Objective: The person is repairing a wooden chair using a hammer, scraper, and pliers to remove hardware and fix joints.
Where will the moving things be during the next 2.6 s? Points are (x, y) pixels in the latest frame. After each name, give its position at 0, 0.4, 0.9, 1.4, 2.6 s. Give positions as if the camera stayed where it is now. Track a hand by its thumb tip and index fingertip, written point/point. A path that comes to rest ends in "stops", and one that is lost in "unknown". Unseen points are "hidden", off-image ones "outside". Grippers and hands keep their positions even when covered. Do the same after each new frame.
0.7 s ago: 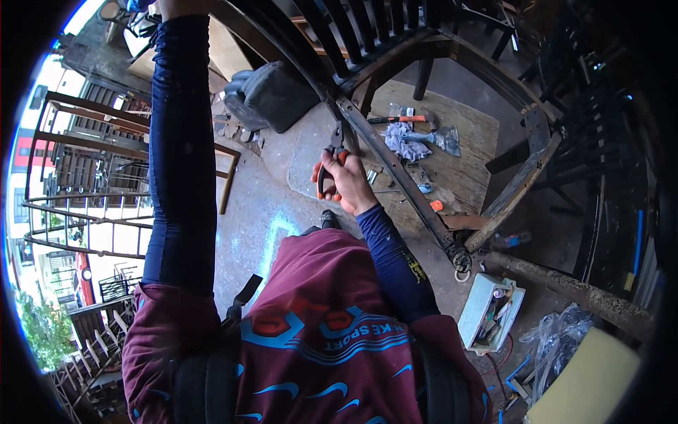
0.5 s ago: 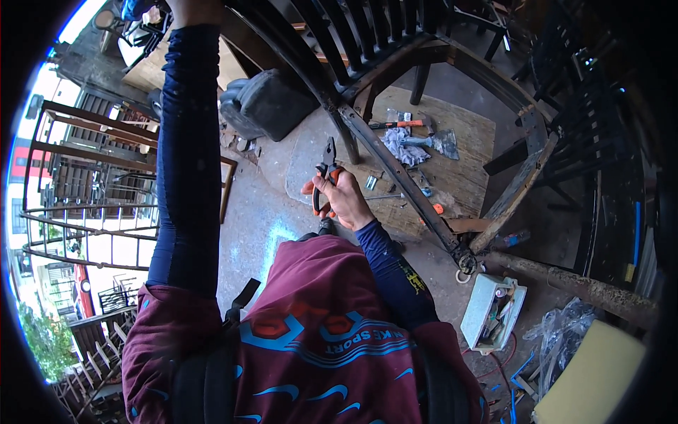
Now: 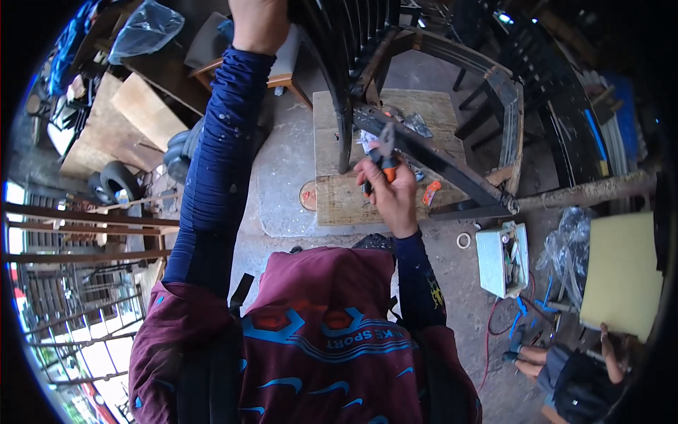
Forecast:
black wooden slat-back chair frame: (373, 72) (371, 73) (431, 48) (435, 59) (389, 11)
orange and black pliers: (382, 159) (489, 151) (489, 124) (489, 129) (463, 119)
left hand: outside (341, 105)/(343, 93) (372, 115)/(387, 117) (382, 129)/(390, 133) unknown
right hand: (368, 161)/(369, 145) (467, 131)/(492, 123) (471, 111)/(483, 123) (470, 117)/(478, 130) (449, 111)/(465, 117)

